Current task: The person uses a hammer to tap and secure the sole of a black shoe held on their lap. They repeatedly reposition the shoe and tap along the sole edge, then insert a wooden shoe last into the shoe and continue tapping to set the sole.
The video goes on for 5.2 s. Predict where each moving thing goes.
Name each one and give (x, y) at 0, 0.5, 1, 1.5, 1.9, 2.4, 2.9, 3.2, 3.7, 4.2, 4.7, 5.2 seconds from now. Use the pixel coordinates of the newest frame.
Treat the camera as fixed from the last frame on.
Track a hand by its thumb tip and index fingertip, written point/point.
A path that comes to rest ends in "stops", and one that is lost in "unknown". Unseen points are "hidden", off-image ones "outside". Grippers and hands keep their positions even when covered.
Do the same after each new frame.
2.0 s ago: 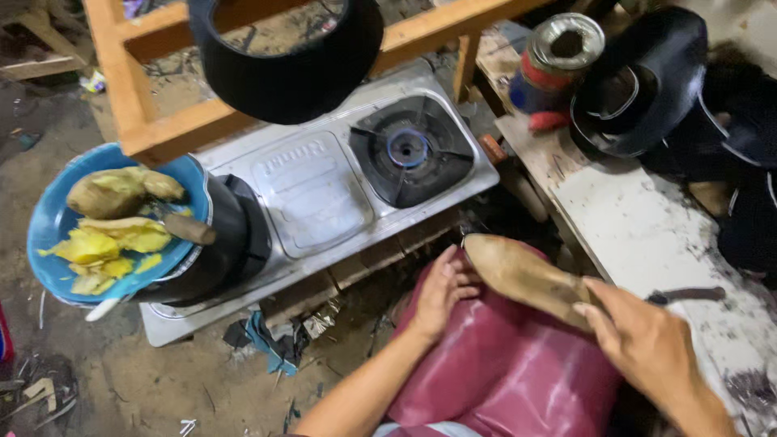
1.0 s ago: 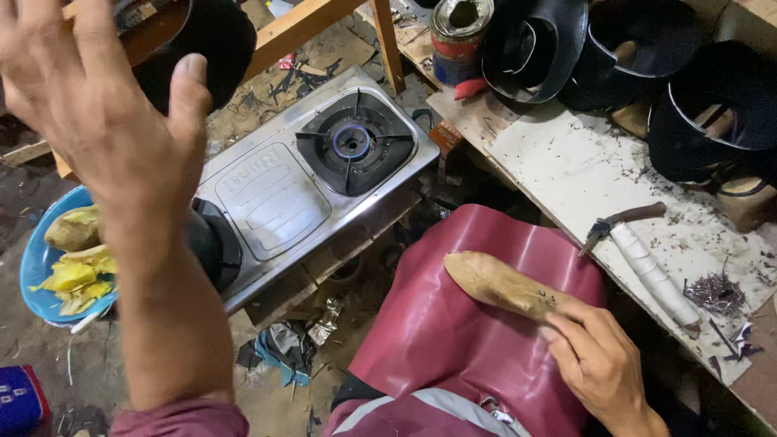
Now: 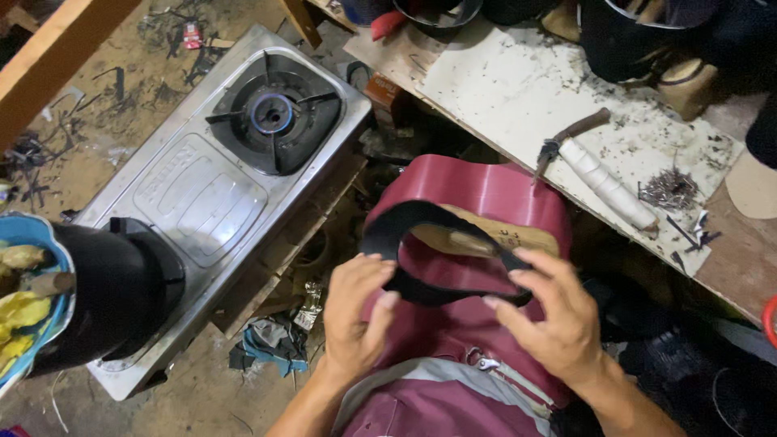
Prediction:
wooden shoe last: (492, 238) (492, 238) (492, 238) (492, 238) (492, 238) (507, 238) (499, 234) (499, 239) (477, 271) (477, 280) (475, 278) (482, 271)
black shoe upper: (437, 255) (249, 82) (286, 118) (447, 231) (475, 236) (476, 233) (472, 231) (473, 235) (452, 260) (452, 263) (447, 266) (447, 267)
left hand: (395, 296)/(391, 271) (415, 317)/(413, 298) (342, 262)/(340, 237) (378, 229)/(387, 219) (410, 227)/(410, 221) (406, 211)/(403, 209) (409, 206)/(403, 206) (397, 213)/(392, 216) (368, 244)/(365, 246) (369, 251)/(367, 252) (369, 245)/(366, 247) (366, 239)/(365, 240)
right hand: (489, 298)/(511, 268) (305, 141)/(313, 125) (329, 151)/(336, 133) (546, 277)/(548, 264) (557, 277)/(565, 251) (542, 275)/(555, 255) (537, 268)/(555, 241) (532, 272)/(550, 236) (503, 307)/(525, 258) (513, 318)/(527, 261) (517, 322)/(515, 291) (524, 320)/(519, 287)

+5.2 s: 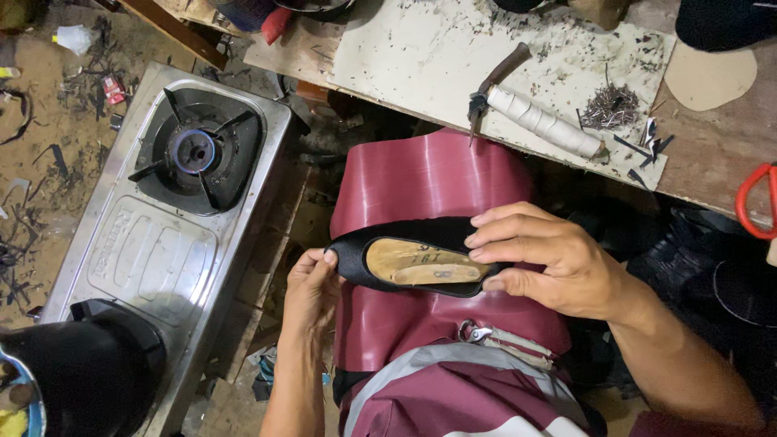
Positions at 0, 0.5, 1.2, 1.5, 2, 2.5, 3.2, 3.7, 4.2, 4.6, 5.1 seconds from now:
wooden shoe last: (421, 262) (428, 257) (381, 266) (378, 268) (463, 233) (472, 211) (449, 279) (454, 282) (439, 266) (434, 271) (452, 284)
black shoe upper: (415, 252) (418, 250) (408, 248) (408, 250) (437, 232) (439, 238) (438, 284) (443, 284) (427, 271) (423, 274) (444, 289)
pliers with white-wrapped handles: (506, 342) (506, 342) (506, 342) (506, 342) (506, 342) (506, 342) (506, 342) (506, 342) (486, 340) (528, 319) (578, 296)
left hand: (331, 248)/(331, 249) (332, 251)/(333, 247) (319, 250)/(329, 253) (318, 256)/(327, 258) (341, 256)/(341, 261) (371, 271)/(374, 274) (430, 261)/(430, 231) (433, 264)/(435, 234) (410, 236)/(414, 229) (408, 239)/(414, 228) (434, 263)/(429, 231)
right hand: (492, 289)/(479, 258) (494, 276)/(490, 245) (466, 287)/(461, 227) (474, 283)/(466, 225) (545, 210)/(525, 179) (412, 281)/(409, 267) (444, 265)/(439, 244) (450, 270)/(451, 249) (488, 341)/(500, 315) (529, 331)/(522, 289) (565, 312)/(538, 216)

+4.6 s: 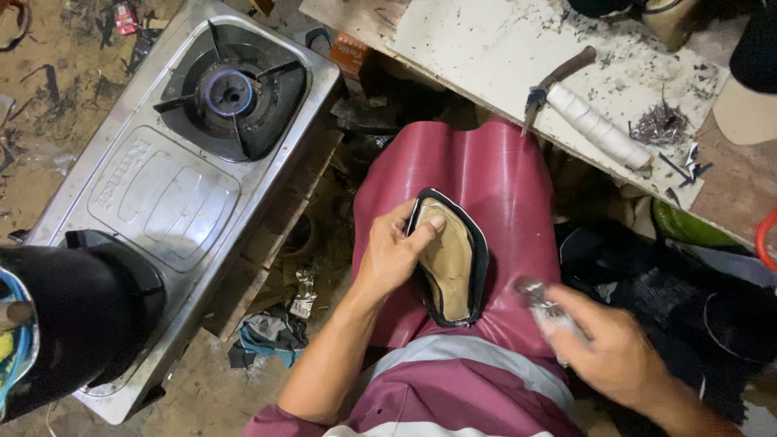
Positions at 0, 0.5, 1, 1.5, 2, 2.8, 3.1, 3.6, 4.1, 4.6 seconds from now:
wooden shoe last: (447, 261) (468, 278) (481, 287) (508, 294) (485, 293) (488, 291) (494, 292) (476, 288) (469, 294) (464, 290)
black shoe upper: (449, 259) (474, 275) (485, 271) (508, 279) (493, 281) (493, 282) (501, 285) (481, 283) (471, 285) (467, 280)
pliers with white-wrapped handles: (550, 317) (674, 284) (548, 294) (591, 306) (527, 276) (523, 274) (534, 282) (521, 287) (522, 308) (490, 271)
left hand: (441, 221)/(446, 211) (469, 247)/(466, 216) (487, 263)/(490, 232) (512, 289)/(515, 255) (491, 272)/(497, 228) (481, 258)/(498, 224) (490, 256)/(505, 226) (479, 247)/(489, 236) (461, 253)/(466, 229) (454, 262)/(468, 215)
right hand: (542, 330)/(539, 289) (626, 305)/(611, 209) (541, 297)/(523, 296) (558, 298)/(578, 318) (523, 284)/(531, 280) (521, 282)/(533, 275) (532, 294)/(542, 295) (516, 296)/(530, 293) (506, 301)/(512, 313) (488, 281)/(506, 278)

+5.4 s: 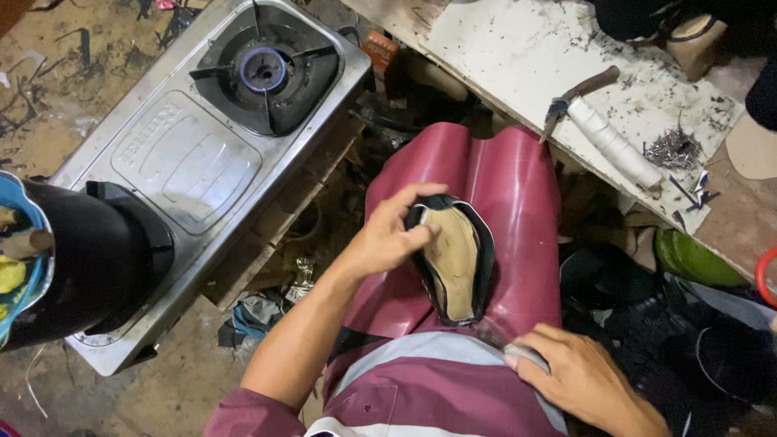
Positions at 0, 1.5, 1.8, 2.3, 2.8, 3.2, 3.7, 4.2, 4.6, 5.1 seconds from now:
wooden shoe last: (453, 261) (454, 214) (459, 225) (468, 328) (462, 334) (466, 342) (472, 348) (478, 334) (519, 192) (480, 205)
black shoe upper: (454, 259) (448, 210) (454, 217) (471, 303) (463, 309) (466, 314) (475, 315) (476, 299) (501, 189) (481, 202)
pliers with white-wrapped handles: (516, 350) hidden hidden hidden hidden hidden hidden hidden (507, 343) (545, 284)
left hand: (436, 229)/(448, 187) (415, 204)/(424, 187) (418, 211)/(425, 192) (441, 285)/(456, 255) (425, 280)/(423, 274) (425, 275)/(428, 275) (428, 280)/(497, 293) (434, 280)/(497, 261) (506, 234)/(513, 182) (502, 234)/(506, 206)
right hand: (517, 347)/(522, 333) (482, 272)/(505, 250) (472, 277)/(504, 246) (514, 285)/(510, 273) (515, 287)/(517, 279) (519, 290)/(519, 285) (525, 285)/(520, 292) (518, 272)/(510, 257) (507, 359)/(521, 333) (533, 303)/(528, 294)

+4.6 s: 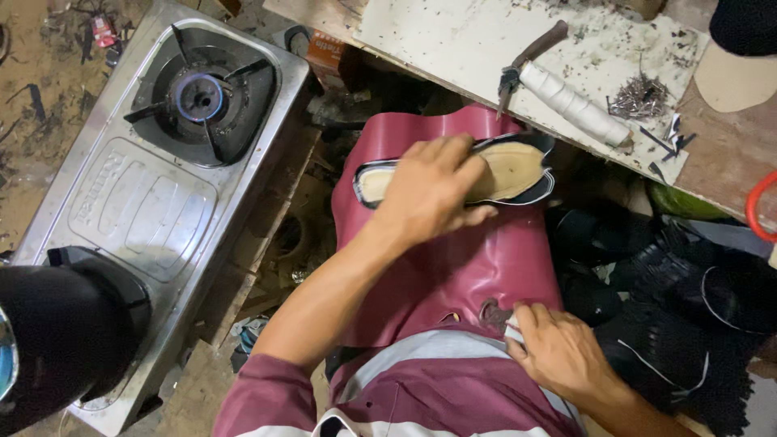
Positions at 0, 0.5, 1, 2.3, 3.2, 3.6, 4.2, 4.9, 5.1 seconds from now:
wooden shoe last: (486, 174) (452, 193) (444, 196) (444, 194) (449, 181) (448, 187) (443, 191) (450, 192) (452, 191)
black shoe upper: (467, 174) (452, 189) (445, 191) (444, 190) (452, 170) (447, 192) (445, 197) (455, 190) (455, 190)
pliers with white-wrapped handles: (507, 324) (536, 258) (534, 207) (552, 197) (480, 239) (435, 250) (437, 250) (444, 254) (436, 240)
left hand: (482, 219)/(477, 165) (480, 218)/(479, 189) (477, 210)/(478, 191) (472, 216)/(474, 196) (408, 188)/(382, 156) (399, 240)/(391, 211) (399, 243)/(396, 212) (409, 223)/(408, 193) (403, 230)/(404, 190)
right hand: (511, 340)/(520, 311) (527, 279)/(521, 270) (531, 209)/(524, 213) (526, 198)/(524, 209) (478, 247)/(469, 247) (436, 263)/(430, 246) (439, 262)/(433, 235) (450, 272)/(448, 248) (442, 257)/(449, 247)

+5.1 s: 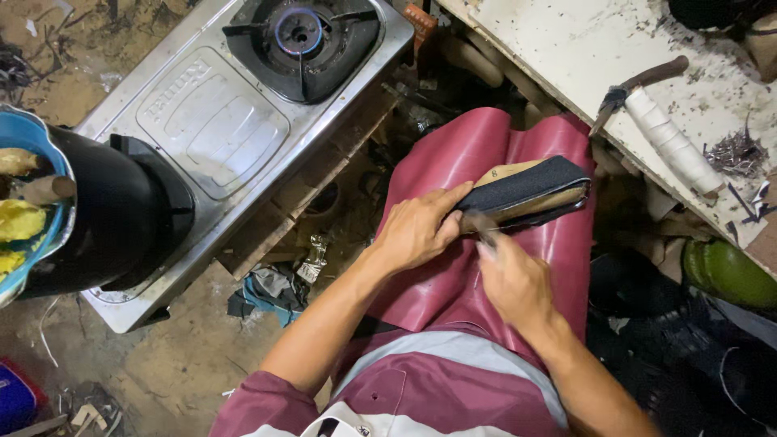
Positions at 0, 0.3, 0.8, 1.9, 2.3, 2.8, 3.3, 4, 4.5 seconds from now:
wooden shoe last: (516, 193) (507, 195) (522, 257) (416, 103) (322, 9) (465, 208) (516, 261) (498, 268) (505, 236)
black shoe upper: (520, 193) (507, 195) (506, 273) (395, 107) (318, 25) (468, 207) (517, 259) (499, 266) (500, 237)
pliers with white-wrapped handles: (484, 237) (546, 249) (595, 261) (484, 139) (372, 14) (532, 207) (577, 282) (558, 270) (759, 166)
left hand: (454, 218)/(467, 179) (445, 224)/(451, 187) (442, 232)/(454, 189) (405, 193)/(422, 172) (414, 186)/(430, 167) (417, 189)/(430, 142) (534, 249)/(529, 197) (511, 248)/(517, 209) (517, 216)/(515, 173)
right hand: (486, 255)/(495, 247) (534, 259)/(538, 250) (578, 276)/(561, 251) (455, 134)/(468, 113) (344, 21)/outside (528, 224)/(513, 219) (569, 294)/(553, 279) (563, 281)/(545, 255) outside/(770, 161)

